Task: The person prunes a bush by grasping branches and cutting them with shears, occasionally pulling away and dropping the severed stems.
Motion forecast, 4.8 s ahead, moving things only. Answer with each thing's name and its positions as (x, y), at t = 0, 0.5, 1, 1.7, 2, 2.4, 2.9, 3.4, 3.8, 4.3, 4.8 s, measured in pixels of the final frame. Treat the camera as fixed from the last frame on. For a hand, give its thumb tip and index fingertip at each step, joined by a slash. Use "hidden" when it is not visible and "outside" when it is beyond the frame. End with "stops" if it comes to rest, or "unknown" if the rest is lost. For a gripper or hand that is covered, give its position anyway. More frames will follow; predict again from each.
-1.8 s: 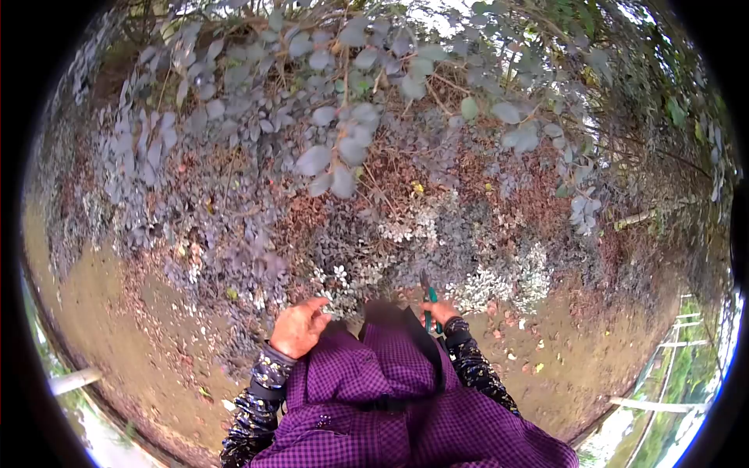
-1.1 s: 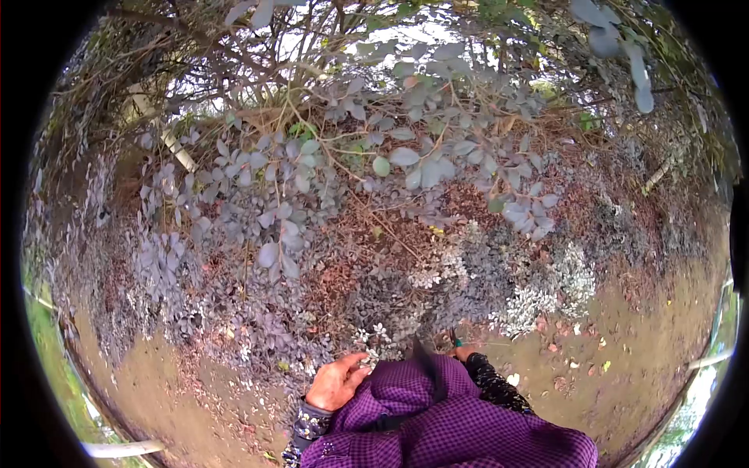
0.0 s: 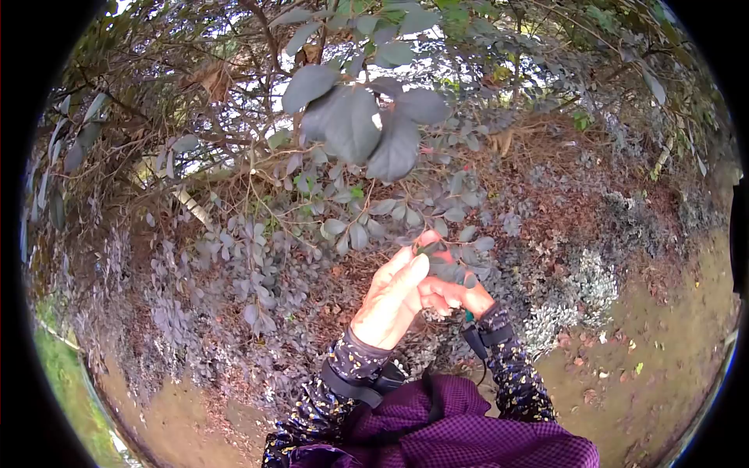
teal-handled pruning shears: (467, 314) (377, 184) (373, 160) (378, 155) (417, 237) (457, 326) (469, 330) (481, 339) (467, 295) (387, 258) (377, 250)
long sprig with gray-green leaves: (451, 257) (399, 243) (382, 257) (377, 303) (376, 319) (390, 373) hidden hidden hidden hidden hidden
small forked leafy sprig: hidden hidden hidden hidden hidden hidden hidden (447, 190) (391, 263) (368, 283) (369, 284)
left hand: (420, 256)/(439, 234) (377, 262)/(380, 250) (353, 275)/(351, 263) (326, 276)/(329, 267) (352, 338)/(354, 331) (371, 371)/(376, 371) (395, 292)/(406, 286) (429, 182)/(433, 183) (363, 256)/(369, 253) (342, 271)/(349, 268) (343, 273)/(349, 270)
right hand: (437, 282)/(433, 280) (370, 198)/(366, 199) (366, 173)/(362, 179) (370, 174)/(371, 187) (411, 250)/(413, 257) (446, 336)/(451, 344) (459, 338)/(463, 350) (473, 345)/(475, 358) (458, 306)/(465, 316) (383, 269)/(390, 272) (366, 259)/(377, 266)

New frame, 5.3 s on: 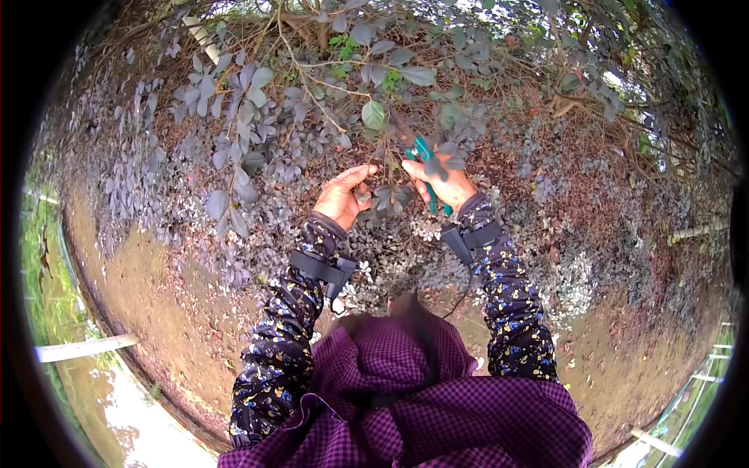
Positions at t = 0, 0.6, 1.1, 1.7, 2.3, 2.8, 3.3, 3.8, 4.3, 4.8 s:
teal-handled pruning shears: (420, 152) (446, 269) (455, 290) (478, 263) (400, 201) (393, 199) (386, 199) (413, 234) (436, 190) (421, 153)
small forked leafy sprig: (390, 194) (372, 251) hidden hidden hidden hidden hidden hidden hidden hidden
purple-leaved sprig: hidden (450, 161) (450, 161) (439, 188) (387, 226) (385, 230) (389, 230) (359, 248) (242, 265) hidden
left hand: (364, 166)/(374, 165) (353, 241)/(359, 241) (437, 170)/(439, 175) (422, 191)/(420, 194) (371, 226)/(373, 227) (371, 227)/(374, 228) (372, 227)/(376, 228) (346, 266)/(345, 263) (257, 323)/(262, 316) (306, 347)/(309, 345)
right hand: (404, 162)/(412, 174) (435, 275)/(442, 287) (448, 295)/(453, 310) (467, 270)/(469, 278) (394, 213)/(415, 216) (387, 211)/(412, 211) (379, 213)/(403, 214) (403, 240)/(414, 249) (425, 195)/(429, 200) (409, 159)/(420, 166)

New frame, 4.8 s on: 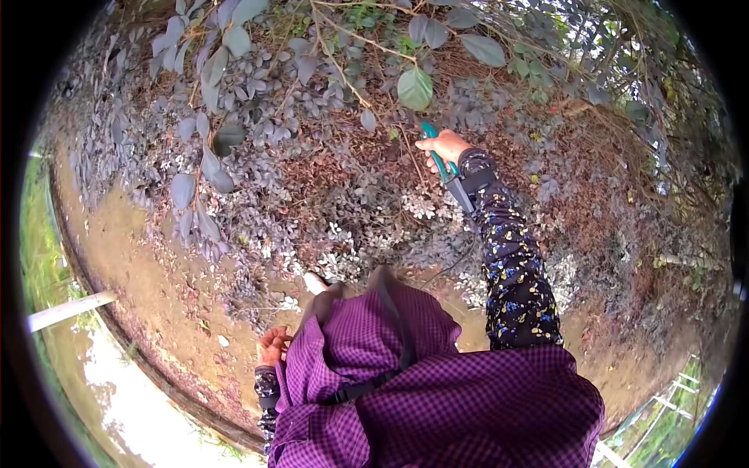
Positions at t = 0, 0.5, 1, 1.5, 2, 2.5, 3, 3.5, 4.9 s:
teal-handled pruning shears: (431, 136) (415, 148) (403, 155) (367, 147) (481, 112) (406, 181) (381, 197) (368, 179) (324, 148)
short dark leafy sprig: hidden hidden hidden hidden hidden (386, 166) (352, 174) (256, 180) (269, 189)
left hand: (282, 329)/(285, 327) (287, 327)/(288, 322) (292, 323)/(292, 317) (404, 230)/(410, 216) (413, 240)/(417, 227) (400, 175)/(386, 177) (364, 169)/(350, 181) (254, 167)/(254, 175) (266, 161)/(273, 170)
right hand: (417, 141)/(426, 150) (402, 152)/(413, 163) (392, 150)/(394, 171) (357, 145)/(360, 165) (469, 114)/(473, 114) (399, 194)/(400, 198) (369, 203)/(374, 214) (355, 186)/(358, 195) (308, 154)/(323, 167)

